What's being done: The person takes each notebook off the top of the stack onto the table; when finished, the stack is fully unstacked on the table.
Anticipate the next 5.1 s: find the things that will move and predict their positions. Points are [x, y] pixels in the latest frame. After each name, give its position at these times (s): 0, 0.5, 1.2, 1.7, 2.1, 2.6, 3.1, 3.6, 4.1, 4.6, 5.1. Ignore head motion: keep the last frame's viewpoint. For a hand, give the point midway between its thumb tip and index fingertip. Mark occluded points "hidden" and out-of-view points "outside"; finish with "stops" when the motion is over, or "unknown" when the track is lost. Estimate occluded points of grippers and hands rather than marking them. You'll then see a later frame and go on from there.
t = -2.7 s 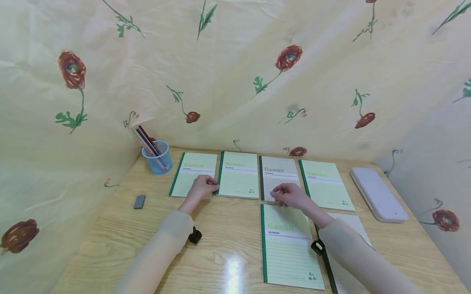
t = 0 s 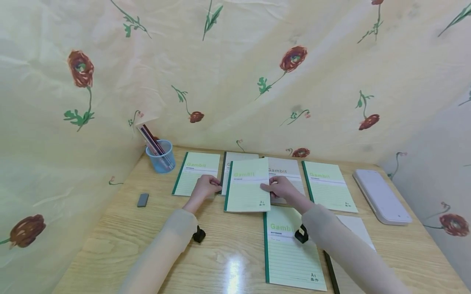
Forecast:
light green notebook with green spine: [248, 185] [247, 212] [239, 235] stops
grey notebook with black spine: [240, 158] [240, 158] [240, 158] [240, 158] [240, 158] [240, 158] [240, 158] [240, 158] [240, 158] [240, 158] [245, 174]
left hand: [228, 186] [229, 186] [229, 186] [229, 186] [229, 186] [228, 186] [228, 187] [228, 186] [229, 184] [231, 179] [234, 177]
right hand: [272, 187] [272, 212] [266, 237] [265, 238] [266, 240] [267, 242] [267, 243] [267, 244] [270, 237] [273, 197] [267, 185]

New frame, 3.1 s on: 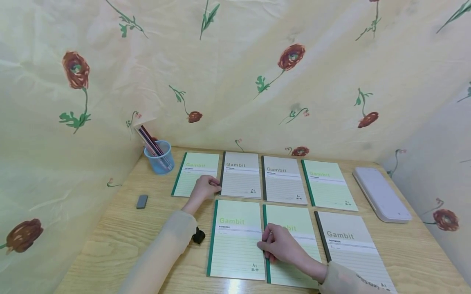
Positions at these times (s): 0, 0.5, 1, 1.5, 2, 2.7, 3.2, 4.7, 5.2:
grey notebook with black spine: [241, 175] [241, 175] [241, 175] [241, 175] [243, 174] [243, 175] [244, 173] [182, 209] [179, 232]
left hand: [228, 187] [228, 187] [228, 184] [230, 179] [233, 177] [235, 178] [235, 175] [171, 210] [168, 233]
right hand: [267, 243] [267, 244] [270, 237] [272, 196] [267, 185] stops

